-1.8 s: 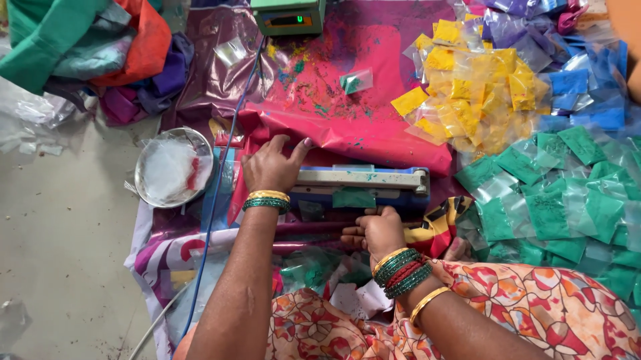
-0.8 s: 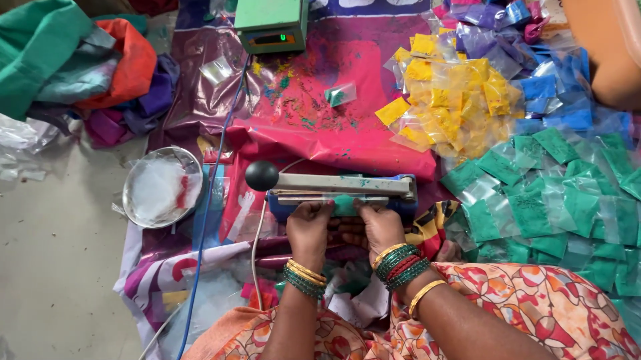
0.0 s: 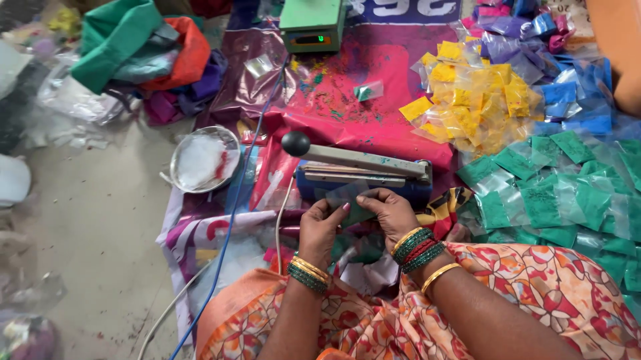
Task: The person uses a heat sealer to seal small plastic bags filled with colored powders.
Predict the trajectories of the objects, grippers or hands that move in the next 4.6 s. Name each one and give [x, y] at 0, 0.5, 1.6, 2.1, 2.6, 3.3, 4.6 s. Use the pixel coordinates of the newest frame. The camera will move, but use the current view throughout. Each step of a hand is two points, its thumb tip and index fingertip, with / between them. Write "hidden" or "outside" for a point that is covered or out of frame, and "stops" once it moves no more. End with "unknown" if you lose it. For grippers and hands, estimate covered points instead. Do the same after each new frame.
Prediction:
small bag of green powder: [354, 204] [340, 235] [355, 234] [370, 199] hidden hidden hidden
left hand: [347, 206]/[345, 205] [324, 238]/[325, 236] [333, 238]/[335, 241] [314, 229]/[316, 230] [350, 261]/[338, 249] [335, 251]/[325, 229] [334, 239]/[332, 236]
right hand: [361, 198]/[361, 198] [365, 215]/[363, 217] [366, 221]/[369, 228] [390, 194]/[392, 200] [589, 176]/[545, 182] [358, 242]/[357, 237] [363, 228]/[365, 227]

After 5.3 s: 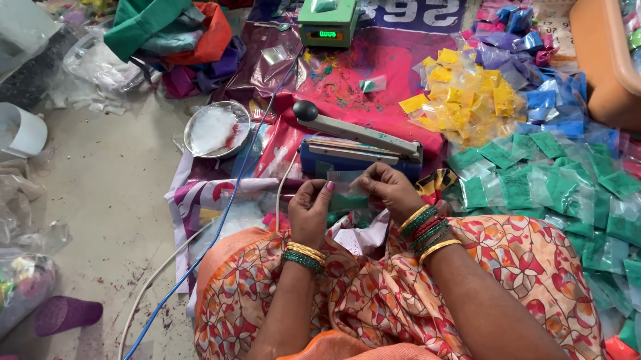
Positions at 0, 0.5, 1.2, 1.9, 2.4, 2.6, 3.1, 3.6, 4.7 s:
small bag of green powder: [347, 193] [339, 185] [342, 168] [359, 157] [359, 160] [360, 159] [360, 159] [358, 166] [356, 175]
left hand: [329, 185]/[331, 185] [317, 181]/[319, 179] [290, 179]/[279, 172] [339, 91]/[312, 87] [333, 110]/[306, 103] [332, 111]/[307, 104] [336, 108]/[309, 104] [308, 136]/[291, 129] [344, 180]/[342, 176]
right hand: [364, 178]/[364, 180] [351, 195]/[348, 192] [352, 174]/[351, 176] [364, 164]/[363, 166] [366, 165]/[366, 169] [364, 176]/[369, 176] [365, 182]/[372, 178] [362, 171]/[361, 176] [366, 170]/[366, 172]

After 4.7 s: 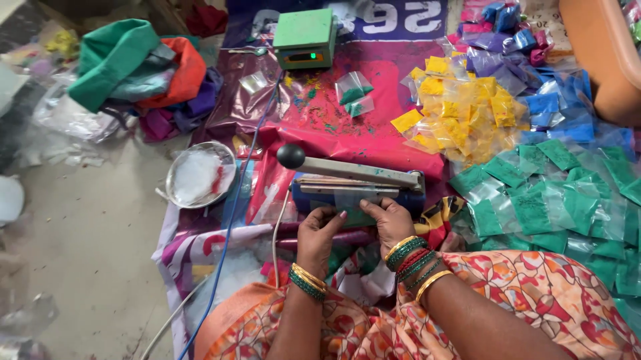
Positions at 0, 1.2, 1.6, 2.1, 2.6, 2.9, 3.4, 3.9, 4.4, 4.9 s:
small bag of green powder: [355, 208] [349, 243] [354, 239] [535, 158] hidden hidden hidden hidden hidden hidden
small bag of green powder: hidden hidden hidden hidden hidden hidden [352, 249] [355, 256] [342, 261] [342, 261]
left hand: [342, 214]/[339, 209] [333, 243]/[334, 243] [334, 245]/[335, 244] [296, 231]/[296, 229] [336, 242]/[334, 234] [343, 244]/[339, 230] [362, 263]/[351, 237] [345, 249]/[346, 244] [339, 242]/[337, 242] [331, 244]/[329, 243]
right hand: [364, 201]/[364, 202] [363, 236]/[362, 237] [363, 231]/[363, 232] [537, 166]/[536, 167] [376, 230]/[363, 224] [369, 244]/[361, 234] [364, 248]/[365, 243] [367, 256]/[359, 250] [364, 258]/[363, 250] [357, 256]/[360, 253]

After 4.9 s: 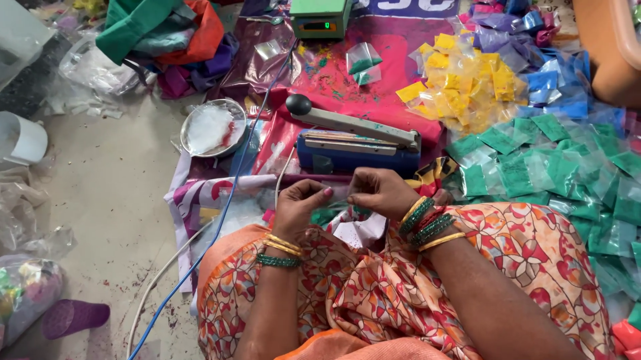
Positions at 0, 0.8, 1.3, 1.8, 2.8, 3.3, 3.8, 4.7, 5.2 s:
blue heat sealer with grey lever: [357, 139] [357, 139] [357, 139] [339, 141] [347, 148] [350, 149] [357, 145] stops
small bag of green powder: [337, 205] [336, 183] [336, 167] [349, 159] [355, 158] [355, 158] [355, 161] [347, 166] [345, 198]
left hand: [328, 190]/[326, 190] [316, 179]/[315, 179] [292, 174]/[268, 169] [313, 70]/[282, 51] [314, 101]/[293, 90] [321, 104]/[297, 94] [325, 159]/[317, 156] [341, 169]/[340, 164] [331, 200]/[331, 200]
right hand: [350, 200]/[353, 197] [343, 194]/[337, 190] [343, 173]/[340, 173] [351, 161]/[350, 159] [353, 183]/[355, 175] [353, 179]/[355, 176] [365, 164]/[362, 170] [356, 163]/[355, 163] [360, 182]/[358, 185]

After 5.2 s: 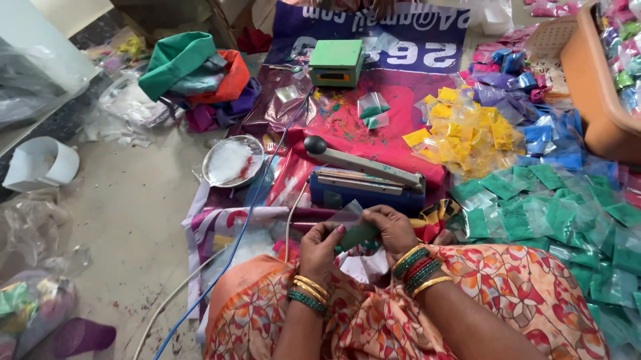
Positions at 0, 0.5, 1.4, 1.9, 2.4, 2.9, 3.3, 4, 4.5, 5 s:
small bag of green powder: [354, 227] [347, 225] [352, 231] [353, 226] [394, 189] hidden hidden hidden hidden hidden
small bag of green powder: hidden hidden hidden hidden hidden hidden hidden [352, 234] [363, 241] [363, 231]
left hand: [341, 228]/[341, 228] [344, 235]/[342, 229] [353, 236]/[350, 229] [344, 233]/[339, 231] [311, 218]/[317, 220] [313, 240]/[312, 224] [322, 238]/[315, 235] [339, 228]/[334, 223] [351, 238]/[350, 226] [347, 234]/[348, 228]
right hand: [368, 212]/[366, 215] [362, 230]/[360, 227] [366, 223]/[361, 225] [362, 230]/[364, 225] [413, 183]/[415, 185] [546, 176]/[526, 189] [419, 179]/[420, 180] [362, 230]/[364, 226] [364, 234]/[366, 230] [375, 219]/[375, 215]

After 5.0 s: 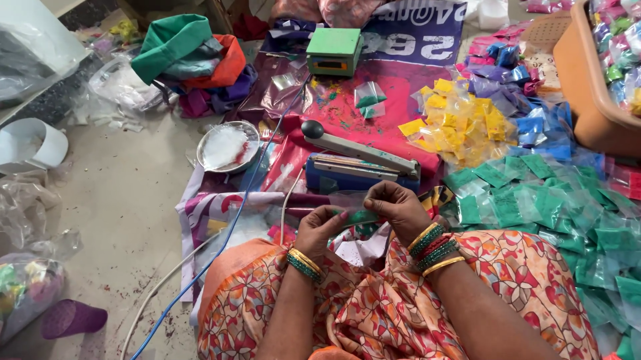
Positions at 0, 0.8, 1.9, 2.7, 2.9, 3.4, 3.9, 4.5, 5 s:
blue heat sealer with grey lever: [362, 163] [362, 163] [362, 163] [362, 163] [362, 163] [354, 173] stops
small bag of green powder: [359, 213] [344, 215] [345, 212] [341, 194] [343, 189] [358, 182] stops
left hand: [343, 216]/[344, 211] [333, 206]/[335, 204] [333, 201]/[334, 201] [312, 171]/[288, 162] [325, 129]/[302, 110] [332, 119]/[310, 113] [328, 128]/[309, 126] [332, 130]/[310, 133] [313, 166]/[300, 162]
right hand: [371, 201]/[372, 198] [358, 207]/[356, 206] [360, 198]/[361, 199] [347, 203]/[344, 203] [347, 197]/[344, 196] [361, 183]/[360, 183] [361, 184]/[360, 187] [360, 203]/[361, 200] [368, 189]/[365, 191]

